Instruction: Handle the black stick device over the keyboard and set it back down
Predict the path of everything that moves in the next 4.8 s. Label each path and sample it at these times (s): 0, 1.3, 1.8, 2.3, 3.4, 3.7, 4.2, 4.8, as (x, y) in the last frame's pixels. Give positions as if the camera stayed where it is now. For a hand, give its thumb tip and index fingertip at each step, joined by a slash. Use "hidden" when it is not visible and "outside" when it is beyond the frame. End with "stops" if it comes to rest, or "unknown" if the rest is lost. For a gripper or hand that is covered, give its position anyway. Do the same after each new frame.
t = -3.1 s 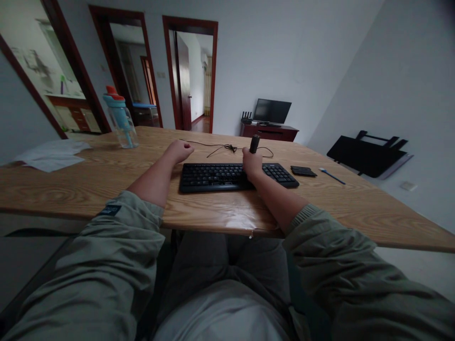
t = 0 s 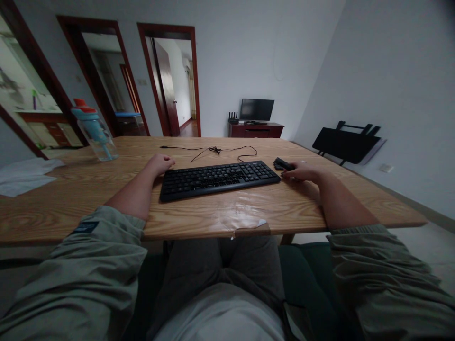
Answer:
black stick-shaped tool: (284, 165) (283, 162) (287, 151) (284, 152) (284, 161) (285, 160) (286, 156) (241, 147)
left hand: (175, 163)/(174, 166) (175, 163)/(173, 167) (177, 163)/(175, 166) (184, 162)/(182, 166) (183, 163)/(179, 167) (183, 163)/(179, 168) (183, 163)/(179, 167) (221, 171)/(220, 170)
right hand: (282, 178)/(282, 174) (282, 174)/(280, 171) (280, 162)/(281, 158) (277, 163)/(278, 162) (282, 174)/(280, 172) (282, 172)/(281, 170) (280, 166)/(281, 165) (227, 156)/(235, 163)

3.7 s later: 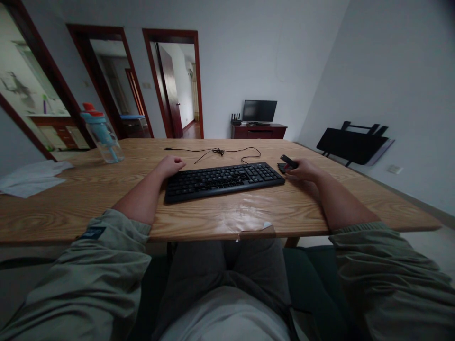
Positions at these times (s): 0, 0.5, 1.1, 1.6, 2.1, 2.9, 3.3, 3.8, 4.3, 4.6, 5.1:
black stick-shaped tool: (289, 162) (291, 157) (245, 148) (245, 155) (246, 155) (248, 154) stops
left hand: (187, 165)/(183, 169) (187, 165)/(183, 169) (225, 173)/(223, 172) (227, 178)/(226, 176) (229, 180)/(228, 179) (229, 177)/(228, 178) (230, 177)/(231, 178) (229, 178)/(232, 178) (229, 177)/(232, 177) (229, 177)/(231, 178) (227, 175)/(231, 174)
right hand: (287, 174)/(285, 172) (284, 167)/(285, 167) (231, 158)/(239, 165) (234, 163)/(237, 167) (234, 162)/(237, 165) (235, 162)/(242, 167) (237, 161)/(241, 164) (236, 163)/(241, 165) (236, 161)/(242, 166) (235, 161)/(240, 167) (236, 155)/(239, 162)

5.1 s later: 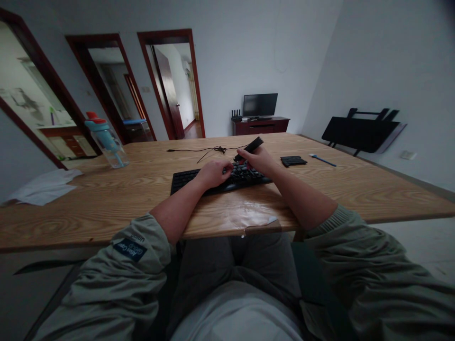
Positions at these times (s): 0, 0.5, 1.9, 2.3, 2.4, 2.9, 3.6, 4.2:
black stick-shaped tool: (251, 147) (249, 149) (247, 152) (246, 148) (246, 147) (247, 149) (240, 147) (232, 145)
left hand: (230, 172)/(233, 171) (229, 175)/(233, 174) (231, 175)/(232, 179) (232, 176)/(233, 177) (229, 174)/(229, 174) (205, 155)/(204, 160) (203, 158)/(203, 163) (204, 161)/(204, 167)
right hand: (237, 151)/(241, 158) (237, 156)/(243, 161) (237, 162)/(243, 165) (234, 148)/(236, 157) (233, 148)/(236, 155) (234, 151)/(237, 156) (228, 153)/(233, 157) (225, 151)/(224, 158)

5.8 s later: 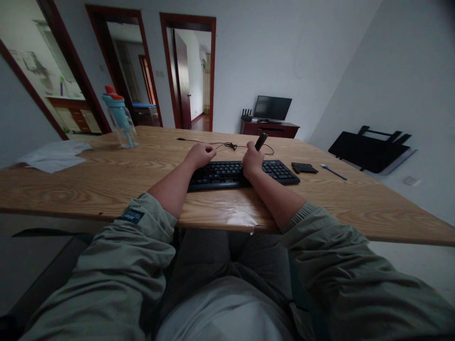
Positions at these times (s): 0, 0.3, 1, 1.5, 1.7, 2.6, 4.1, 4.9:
black stick-shaped tool: (260, 142) (275, 143) (306, 144) (328, 145) (315, 161) (310, 164) (311, 147) (262, 148)
left hand: (216, 152)/(214, 158) (216, 151)/(215, 156) (216, 152)/(212, 157) (215, 152)/(212, 156) (215, 152)/(212, 156) (215, 151)/(211, 156) (200, 142)/(198, 146) (211, 154)/(208, 157)

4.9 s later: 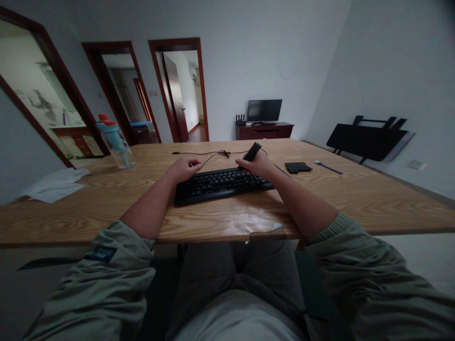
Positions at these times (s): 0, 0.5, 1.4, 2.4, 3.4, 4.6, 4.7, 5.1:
left hand: (203, 165)/(202, 168) (199, 168)/(197, 171) (200, 168)/(197, 171) (222, 175)/(224, 174) (224, 176)/(225, 172) (228, 178)/(227, 170) (228, 178)/(228, 168) (229, 181)/(229, 176)

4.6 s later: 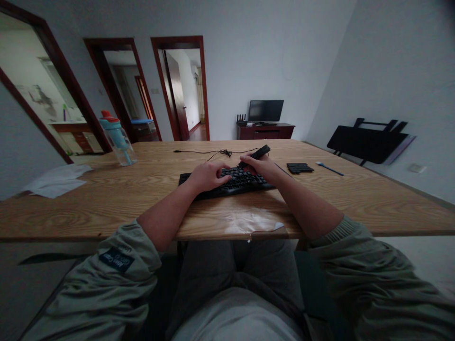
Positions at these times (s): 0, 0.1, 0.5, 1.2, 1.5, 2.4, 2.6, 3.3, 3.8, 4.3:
black stick-shaped tool: (259, 153) (260, 153) (261, 152) (259, 154) (259, 153) (257, 156) (256, 156) (256, 160) (250, 164) (249, 157)
left hand: (231, 178)/(230, 169) (230, 178)/(230, 168) (231, 180)/(232, 176) (229, 177)/(229, 174) (229, 175)/(226, 172) (230, 182)/(233, 181) (230, 181)/(231, 179) (233, 180)/(233, 182) (233, 181)/(233, 183) (213, 161)/(211, 162)
right hand: (240, 157)/(243, 162) (241, 156)/(244, 162) (242, 154)/(244, 160) (240, 156)/(244, 162) (241, 157)/(244, 164) (241, 163)/(245, 167) (241, 163)/(246, 169) (242, 172)/(245, 172) (240, 178)/(238, 175) (236, 167)/(236, 170)

